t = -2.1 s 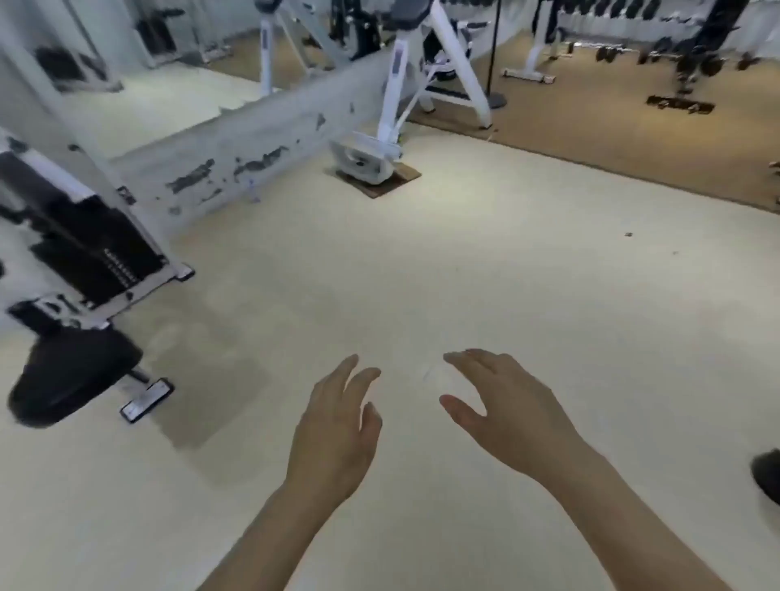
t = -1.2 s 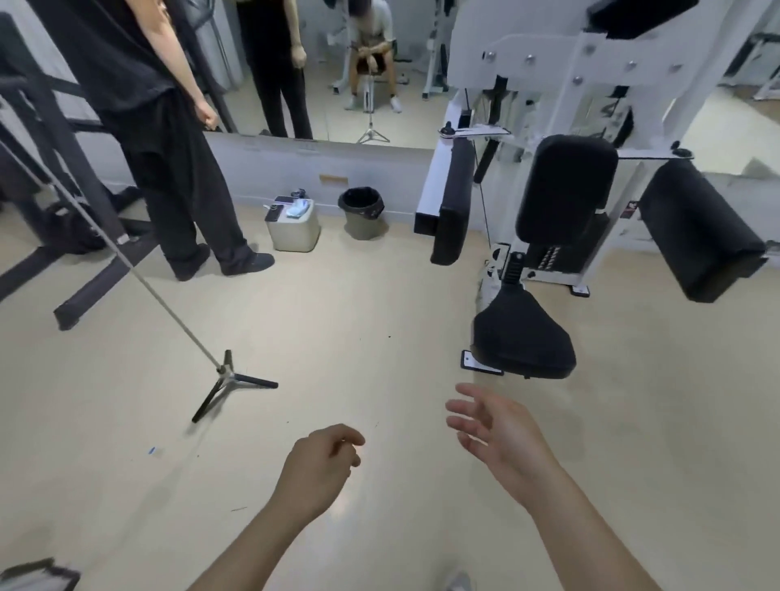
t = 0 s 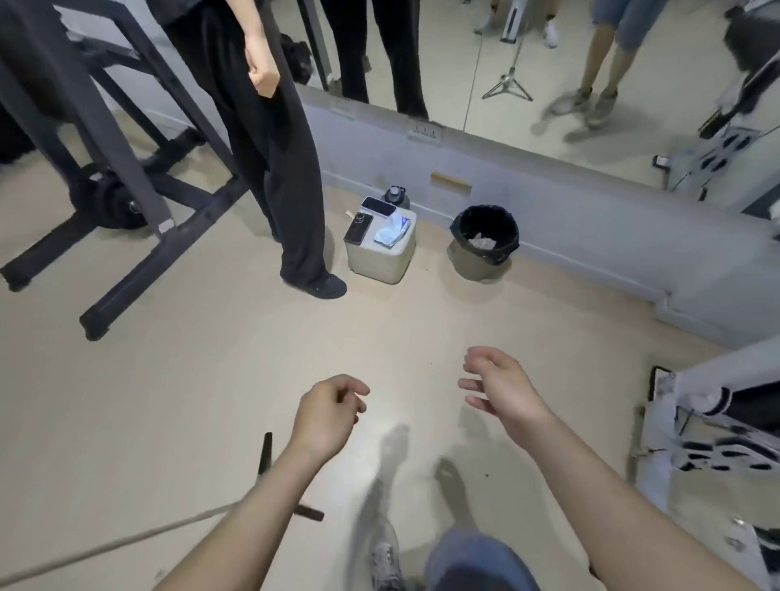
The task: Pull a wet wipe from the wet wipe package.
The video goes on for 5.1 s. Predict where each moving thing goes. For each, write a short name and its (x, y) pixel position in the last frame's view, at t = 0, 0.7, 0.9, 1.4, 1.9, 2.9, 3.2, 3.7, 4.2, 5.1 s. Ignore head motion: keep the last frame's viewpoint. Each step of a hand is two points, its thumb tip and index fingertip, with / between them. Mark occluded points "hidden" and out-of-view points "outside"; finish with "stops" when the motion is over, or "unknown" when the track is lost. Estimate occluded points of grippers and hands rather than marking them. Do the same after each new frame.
blue wet wipe package: (392, 230) (392, 230) (392, 230) (393, 223) (392, 224) (402, 208) (400, 208) (403, 210) (404, 206) (400, 204)
white wet wipe: hidden hidden hidden hidden hidden hidden hidden (394, 196) (383, 186) (376, 190)
left hand: (345, 396)/(368, 396) (390, 210)/(400, 207) (382, 211)/(388, 211) (387, 233)/(387, 234) (390, 224)/(392, 222) (398, 199)/(398, 206) (396, 206)/(399, 207) (386, 196)/(389, 194) (377, 176)/(377, 173) (376, 179)/(379, 178)
right hand: (467, 358)/(462, 353) (425, 178)/(420, 178) (408, 191)/(405, 189) (389, 224)/(390, 221) (396, 218)/(396, 217) (406, 194)/(408, 196) (402, 199)/(398, 187) (402, 206)/(405, 200) stops

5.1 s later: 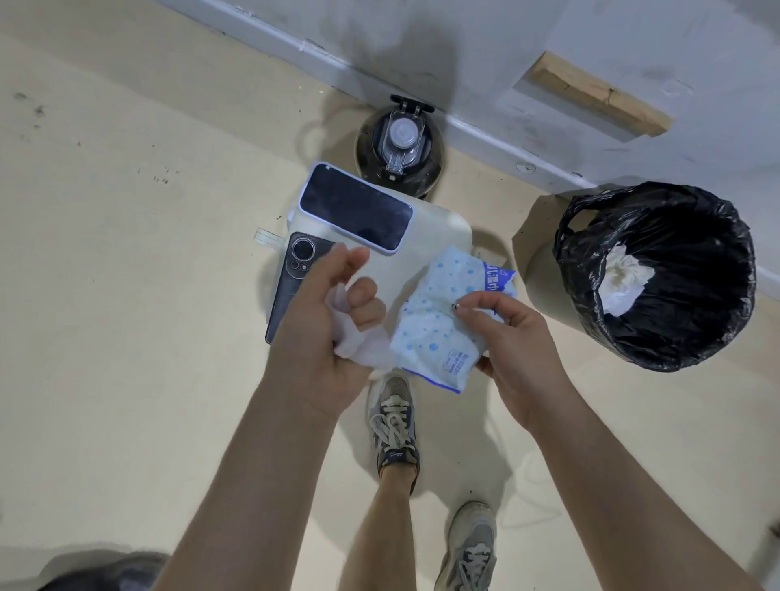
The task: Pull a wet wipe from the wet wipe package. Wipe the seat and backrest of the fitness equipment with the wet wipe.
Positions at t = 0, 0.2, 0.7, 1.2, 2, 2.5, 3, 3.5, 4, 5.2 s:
blue wet wipe package: (448, 319) (445, 298) (416, 292) (416, 292) (416, 293) (400, 296) (400, 296) (400, 296) (400, 296) hidden
white wet wipe: (360, 339) (409, 322) (389, 322) (438, 329) (401, 317) (455, 339) (496, 366) hidden hidden hidden
left hand: (353, 246)/(369, 258) (351, 239)/(375, 235) (347, 249)/(371, 251) (407, 330)/(397, 304) (399, 314)/(396, 312) (452, 335)/(448, 340) (453, 329)/(444, 329) unknown
right hand: (455, 312)/(456, 307) (444, 321)/(436, 303) (452, 301)/(433, 297) (479, 307)/(471, 311) (429, 353)/(409, 302) (456, 315)/(449, 302) (549, 363)/(542, 379) unknown

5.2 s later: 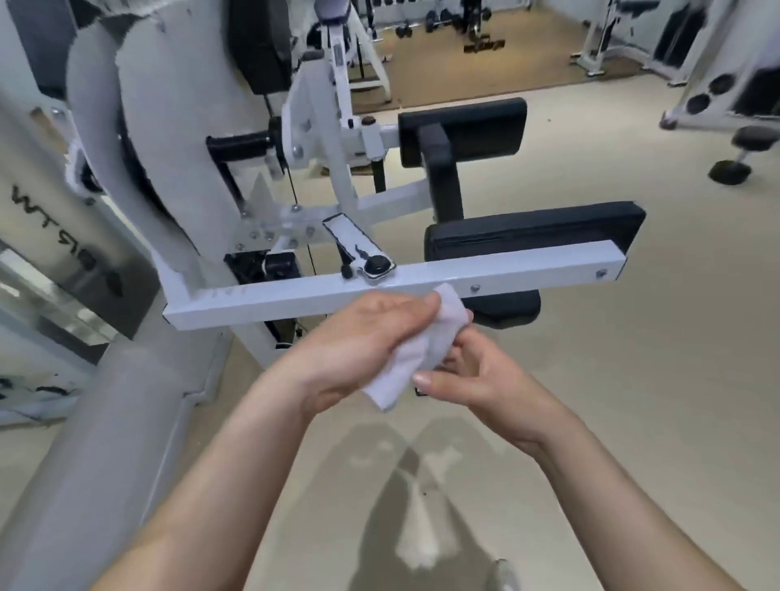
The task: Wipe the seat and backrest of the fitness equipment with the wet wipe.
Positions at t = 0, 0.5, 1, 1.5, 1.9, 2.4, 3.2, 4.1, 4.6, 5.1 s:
white wet wipe: (418, 349) (599, 234) (570, 128) (561, 114) (535, 100) (476, 127) (419, 133) (472, 107) (451, 111) (460, 120)
left hand: (439, 296)/(464, 331) (550, 202)/(559, 218) (534, 97)/(544, 101) (533, 113)/(539, 116) (523, 120)/(525, 120) (493, 130)/(489, 119) (455, 121)/(443, 116) (470, 104)/(449, 110) (467, 100)/(449, 98) (476, 107)/(453, 124)
right hand: (417, 380)/(405, 335) (653, 213)/(639, 211) (607, 129)/(603, 101) (580, 101)/(565, 77) (540, 80)/(519, 64) (486, 134)/(473, 104) (418, 127)/(393, 119) (478, 113)/(467, 120) (458, 104)/(441, 102) (450, 108)/(431, 104)

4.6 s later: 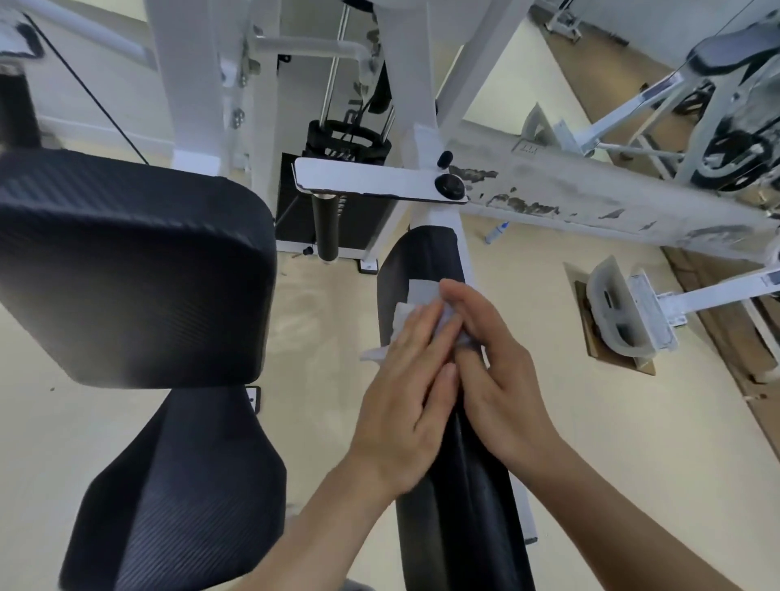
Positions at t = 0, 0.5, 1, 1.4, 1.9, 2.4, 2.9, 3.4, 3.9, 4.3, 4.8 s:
white wet wipe: (414, 317) (403, 349) (446, 446) (412, 375) (436, 418) (465, 471) outside (409, 496) (410, 396) (370, 282) (416, 242)
left hand: (455, 362)/(455, 308) (440, 396)/(410, 339) (476, 483)/(462, 413) (385, 351)/(436, 369) (408, 387)/(441, 389) (498, 514)/(498, 439) outside (393, 590)/(430, 546) (379, 451)/(396, 401) (390, 271)/(399, 254) (404, 260)/(402, 232)
right hand: (459, 344)/(443, 287) (454, 326)/(455, 273) (457, 321)/(455, 279) (458, 403)/(436, 368) (438, 402)/(449, 330) (501, 539)/(500, 470) outside/(452, 528) outside/(406, 556) (397, 460)/(426, 455) (393, 280)/(383, 279) (416, 266)/(413, 230)

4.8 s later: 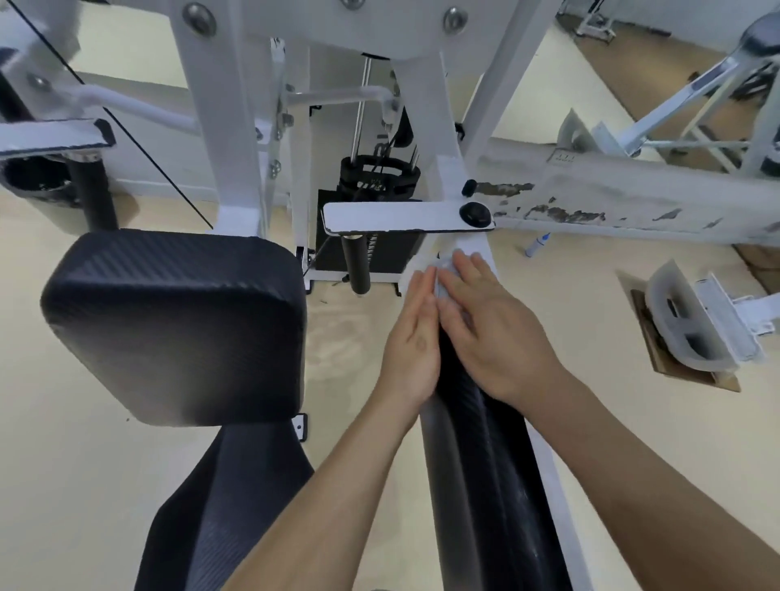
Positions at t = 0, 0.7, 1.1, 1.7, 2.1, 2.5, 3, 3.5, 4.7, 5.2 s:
white wet wipe: (441, 274) (510, 541) (463, 309) (408, 293) (357, 278) (128, 239) (136, 242) (33, 290) (226, 281) (219, 296)
left hand: (429, 293)/(428, 265) outside (318, 378)/(350, 363) (316, 288)/(285, 292) (234, 241)/(277, 230) (81, 199)/(122, 197) (99, 237)/(137, 223) (44, 246)/(18, 238) (116, 259)/(184, 223) (144, 262)/(209, 242)
right hand: (441, 299)/(439, 262) outside (445, 345)/(507, 311) (437, 269)/(462, 225) (379, 276)/(340, 243) (23, 267)/(107, 220) (58, 292)/(115, 231) (155, 261)/(101, 245) (200, 280)/(264, 244) unknown

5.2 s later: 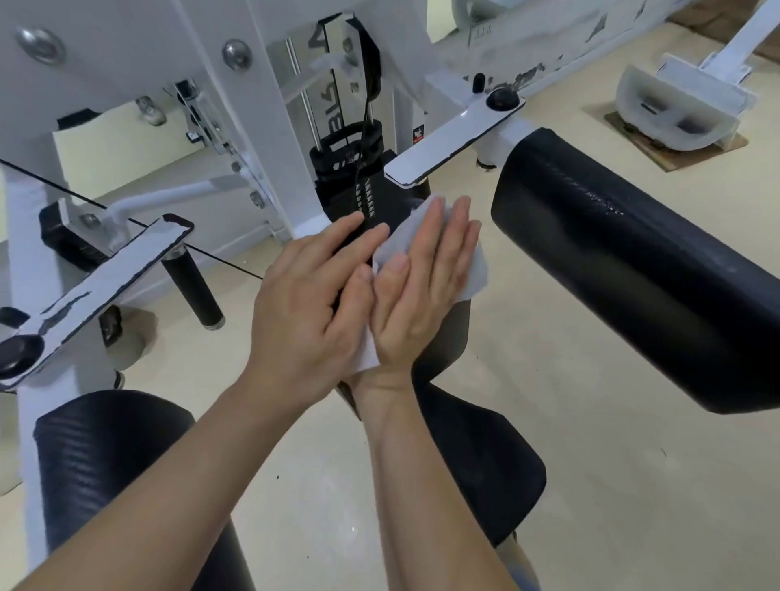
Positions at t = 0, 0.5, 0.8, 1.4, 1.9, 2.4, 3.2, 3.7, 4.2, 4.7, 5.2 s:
white wet wipe: (415, 260) (409, 278) (382, 221) (290, 267) (385, 366) (361, 332) (406, 404) (411, 377) (430, 313) (343, 292) (311, 358)
left hand: (362, 261)/(381, 224) (361, 255)/(384, 229) (288, 255)/(312, 247) (384, 241)/(363, 190) (303, 389)/(311, 341) (277, 347)/(263, 297) (378, 394)/(345, 386) (376, 405)/(369, 409) (419, 328)/(416, 328) (377, 330)/(372, 329) (309, 356)/(310, 359)

